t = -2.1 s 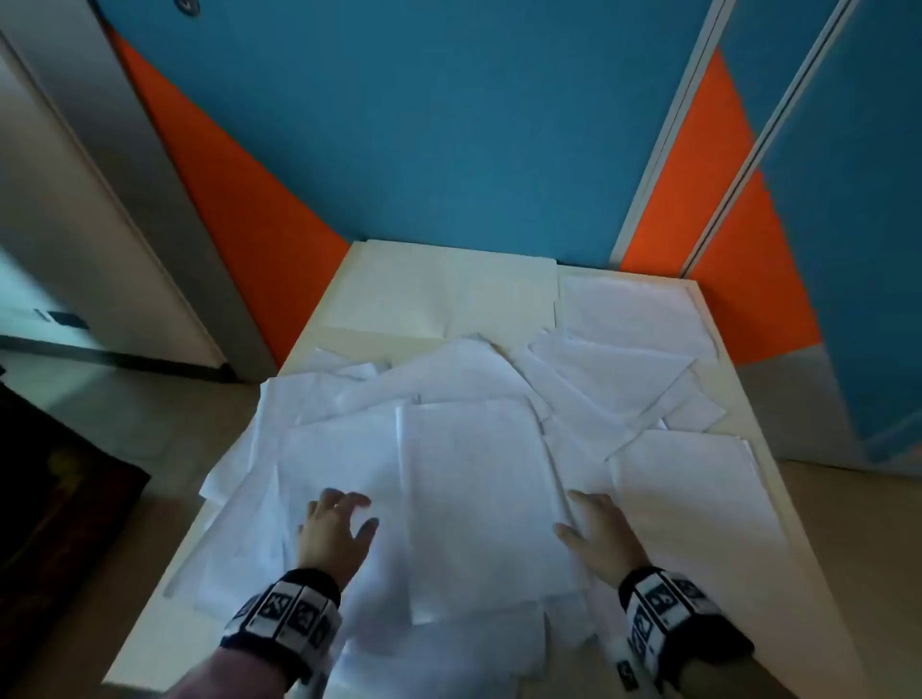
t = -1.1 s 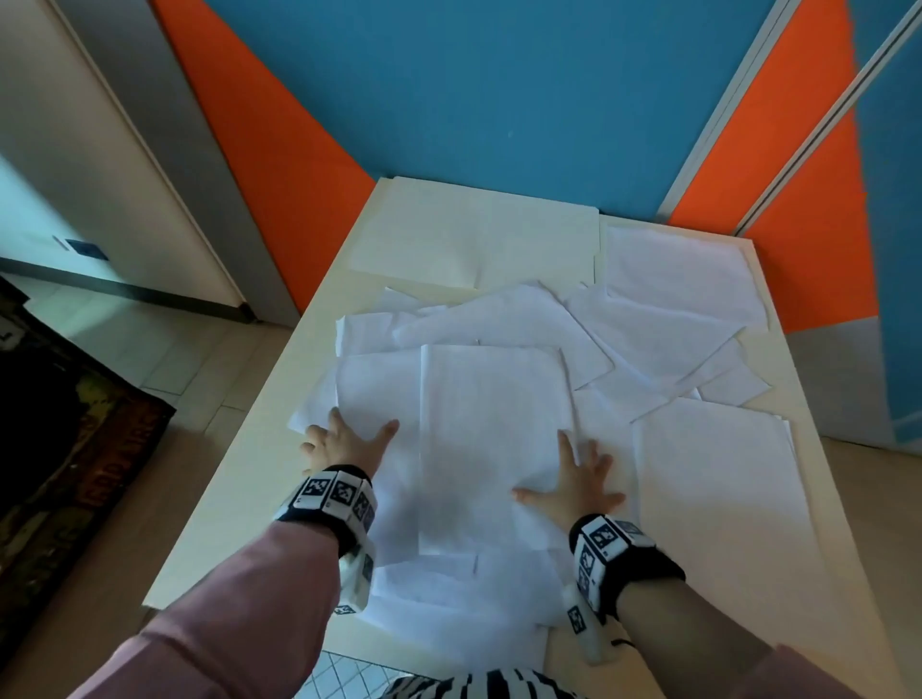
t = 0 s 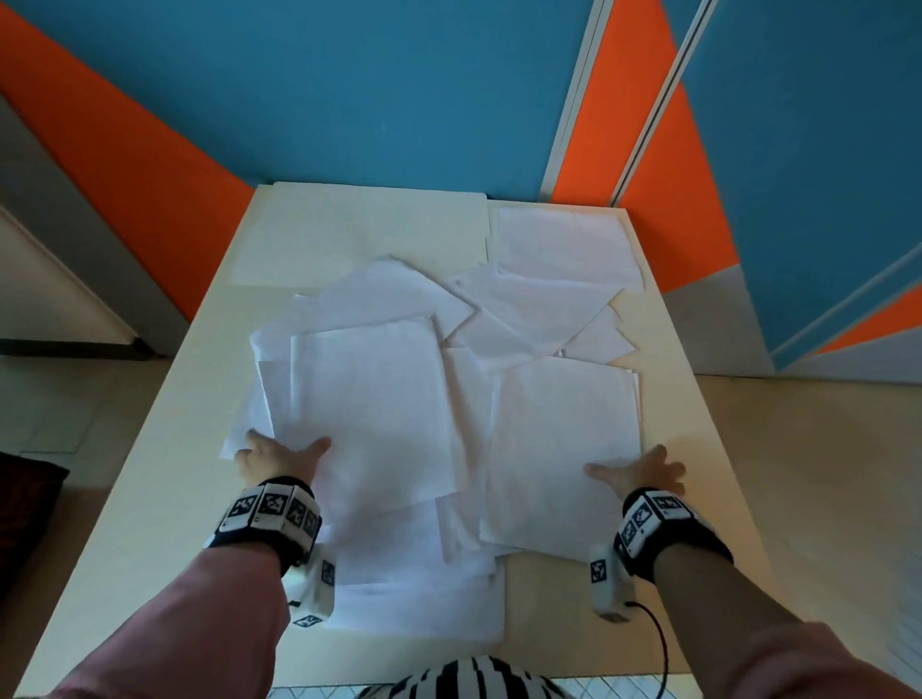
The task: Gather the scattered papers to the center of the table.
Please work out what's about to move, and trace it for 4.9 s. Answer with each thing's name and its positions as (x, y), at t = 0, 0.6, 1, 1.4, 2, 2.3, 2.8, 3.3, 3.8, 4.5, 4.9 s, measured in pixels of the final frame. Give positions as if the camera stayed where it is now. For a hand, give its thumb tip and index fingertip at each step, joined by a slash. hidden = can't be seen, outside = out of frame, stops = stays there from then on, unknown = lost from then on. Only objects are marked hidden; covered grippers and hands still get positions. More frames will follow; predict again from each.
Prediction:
thin stack of white sheets: (562, 455) (511, 461) (499, 447) (498, 447) (503, 453) (494, 450) (503, 442) stops
fanned bunch of white sheets: (540, 314) (540, 314) (540, 314) (540, 314) (540, 314) (540, 314) (540, 314) (529, 305) (557, 325) (642, 373) (649, 409)
left hand: (325, 445)/(256, 439) (284, 427)/(245, 414) (313, 403)/(279, 408) (261, 356)/(223, 352) (284, 435)/(281, 437) (276, 416)/(276, 429) (403, 396)/(391, 361) (412, 414)/(409, 372) (412, 416)/(404, 371) stops
right hand: (586, 471)/(655, 461) (560, 456)/(594, 446) (523, 447)/(537, 427) (518, 434)/(547, 430) (528, 450)/(546, 440) (529, 432)/(540, 429) (565, 363)/(617, 376) (561, 336)/(574, 339) (585, 361)/(594, 363) (681, 419)/(673, 428) (675, 483)/(667, 485)

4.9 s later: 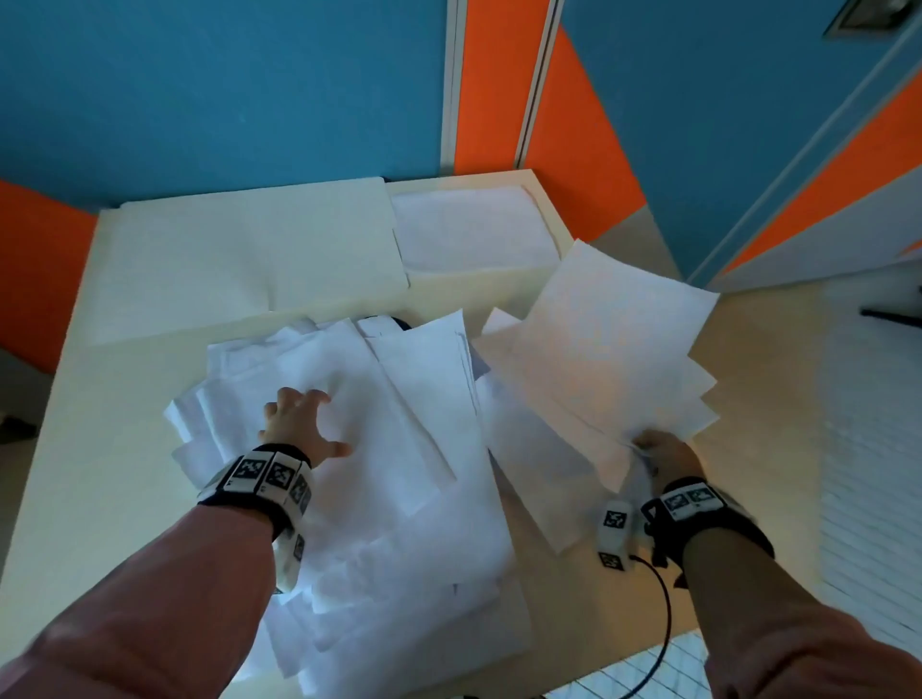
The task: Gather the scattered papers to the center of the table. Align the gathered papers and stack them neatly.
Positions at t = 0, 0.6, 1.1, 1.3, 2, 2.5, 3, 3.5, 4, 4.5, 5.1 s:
pile of white papers: (367, 483) (346, 517) (388, 478) (389, 476) (396, 478) (396, 478) (396, 478) (405, 481) (413, 474) (397, 474) (394, 461)
fanned bunch of white sheets: (594, 378) (436, 406) (384, 427) (383, 418) (385, 416) (385, 416) hidden hidden hidden hidden hidden
single white sheet: (473, 228) (473, 228) (473, 228) (473, 228) (477, 246) (505, 279) (445, 374) (416, 393) (433, 385) (376, 392) hidden
left hand: (350, 448)/(324, 401) (266, 410)/(265, 407) (280, 424)/(219, 407) (266, 427)/(194, 411) (267, 412)/(195, 417) (261, 425)/(194, 421) (256, 438)/(202, 446) (272, 427)/(238, 461) (269, 427)/(243, 454) (299, 452)/(262, 446) (302, 472)/(265, 470)
right hand: (632, 448)/(625, 449) (514, 422)/(512, 421) (454, 391)/(492, 365) (480, 359)/(506, 339) (456, 294)/(465, 278) (492, 317)/(484, 307) (373, 398)/(390, 381) (459, 409)/(499, 379) (494, 419)/(499, 413) (431, 425)/(449, 395) (464, 407)/(500, 372)

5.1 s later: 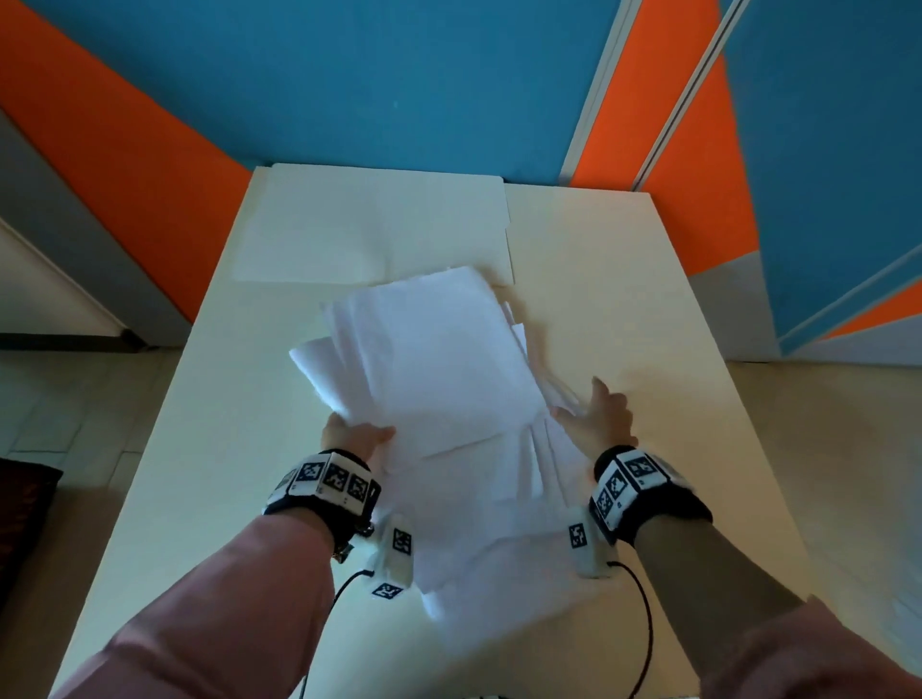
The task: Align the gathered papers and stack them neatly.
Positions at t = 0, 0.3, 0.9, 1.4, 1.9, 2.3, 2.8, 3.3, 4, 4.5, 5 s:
pile of white papers: (461, 447) (474, 441) (485, 446) (488, 437) (468, 429) (464, 430) (459, 436) (453, 439) (453, 435) (464, 444) (461, 451)
left hand: (394, 433)/(359, 423) (377, 438)/(341, 444) (400, 309)/(364, 284) (412, 338)/(387, 313) (388, 375)/(343, 349) (413, 440)/(370, 418) (391, 419)/(362, 423) (324, 457)/(339, 457) (348, 405)/(328, 416) (353, 410)/(352, 414) (411, 415)/(394, 419)
right hand: (555, 409)/(594, 384) (611, 472)/(651, 467) (592, 513)/(622, 541) (592, 479)/(665, 492) (578, 385)/(602, 358) (526, 375)/(542, 349) (544, 368)/(545, 376) (548, 378)/(571, 372) (561, 341)/(569, 318) (573, 346)/(554, 337) (509, 381)/(535, 373)

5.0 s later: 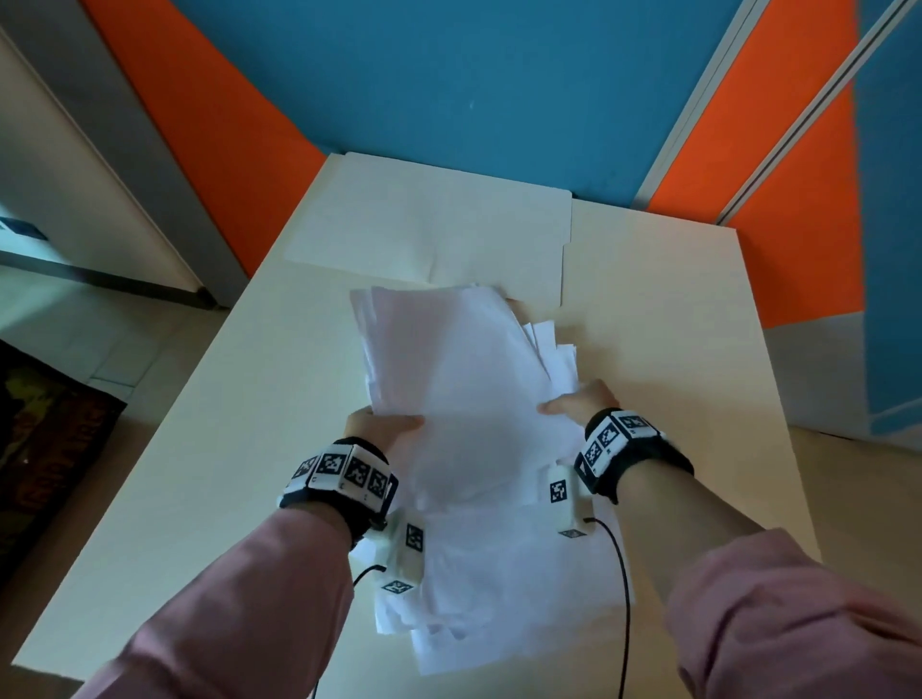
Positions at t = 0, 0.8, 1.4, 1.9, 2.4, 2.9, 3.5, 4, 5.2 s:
pile of white papers: (475, 468) (502, 271) (494, 295) (491, 286) (448, 283) (487, 429) (500, 441) (498, 369) (486, 351)
left hand: (422, 425)/(406, 423) (435, 294)/(424, 280) (418, 299)/(403, 274) (429, 294)/(412, 278) (381, 295)/(374, 321) (369, 412)/(368, 408) (410, 408)/(396, 400) (392, 390)/(370, 338) (385, 342)/(385, 313)
right hand: (533, 408)/(564, 405) (596, 312)/(607, 285) (571, 337)/(584, 298) (553, 324)/(573, 295) (605, 349)/(576, 350) (546, 470)/(546, 449) (581, 465)/(580, 438) (567, 429)/(596, 379) (580, 402)/(593, 370)

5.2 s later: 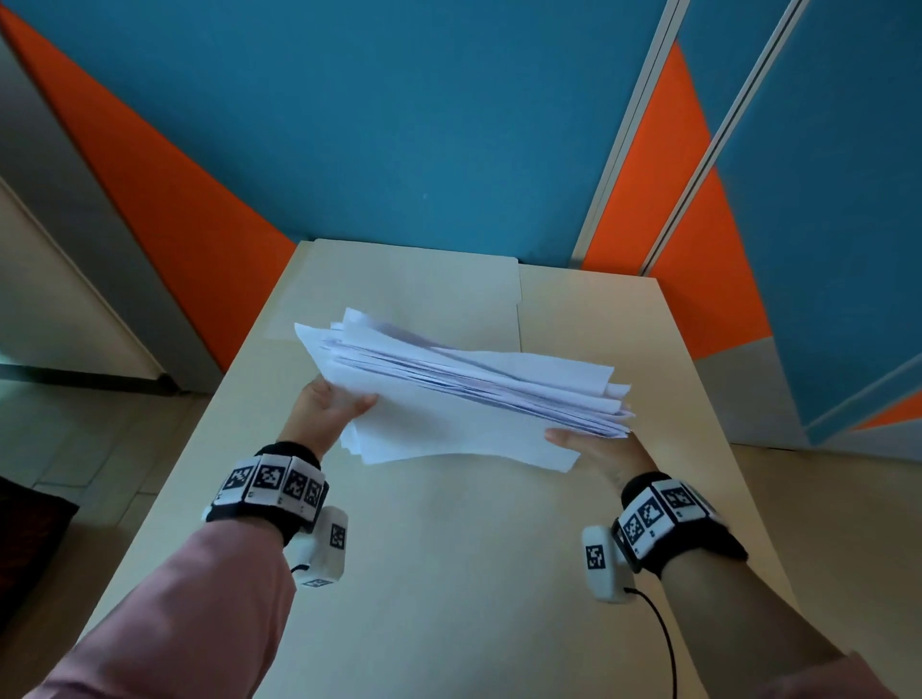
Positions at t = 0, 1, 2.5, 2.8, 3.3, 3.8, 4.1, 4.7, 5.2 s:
pile of white papers: (464, 401) (472, 360) (482, 364) (469, 376) (472, 384) (464, 386) (462, 374) (464, 365) (467, 368)
left hand: (373, 403)/(372, 377) (413, 396)/(415, 388) (424, 380)/(412, 357) (432, 359)/(380, 296) (451, 355)/(429, 289) (418, 374)/(396, 323) (419, 370)/(401, 329) (412, 327)/(351, 239) (415, 325)/(402, 285)
right hand: (548, 435)/(556, 406) (523, 420)/(522, 403) (526, 399)/(535, 380) (537, 380)/(546, 336) (530, 395)/(534, 366) (508, 394)/(522, 360) (511, 398)/(522, 360) (567, 281)/(578, 275) (556, 293)/(576, 280)

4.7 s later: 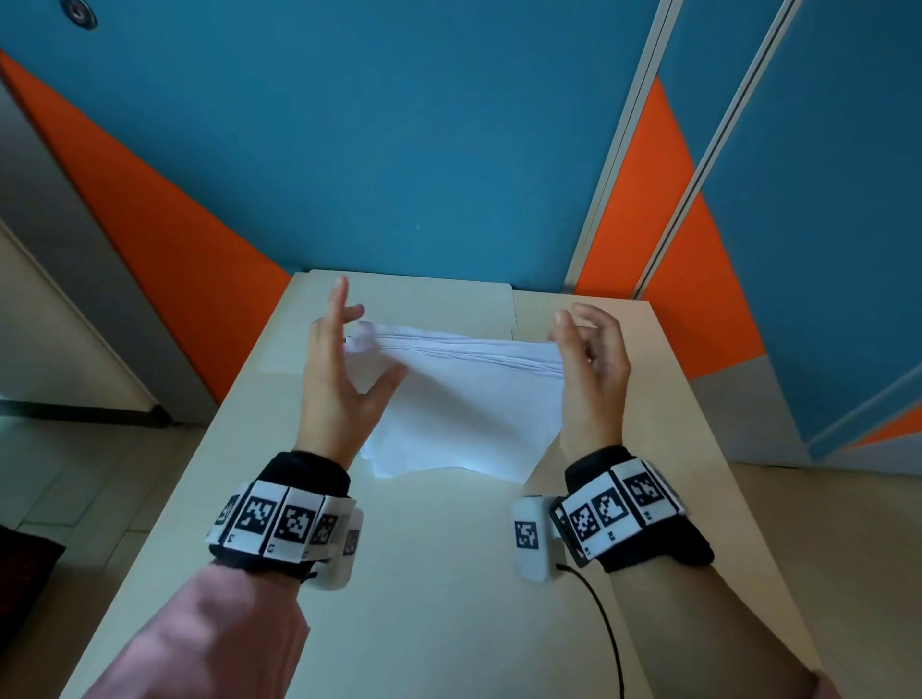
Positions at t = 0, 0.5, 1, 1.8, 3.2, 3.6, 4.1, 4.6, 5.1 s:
pile of white papers: (458, 404) (462, 405) (460, 403) (458, 398) (473, 448) (466, 409) (461, 453) (449, 411) (465, 407)
left hand: (405, 365)/(342, 281) (408, 363)/(394, 323) (400, 382)/(398, 359) (417, 410)/(409, 375) (391, 422)/(381, 384) (386, 412)/(387, 400) (396, 464)/(384, 427) (376, 437)/(368, 419) (370, 441)/(328, 386)
right hand: (559, 317)/(570, 311) (549, 328)/(568, 314) (517, 380)/(526, 355) (499, 425)/(505, 401) (569, 409)/(555, 390) (539, 426)/(553, 413) (522, 485)/(537, 451) (561, 435)/(572, 449) (529, 407)/(531, 397)

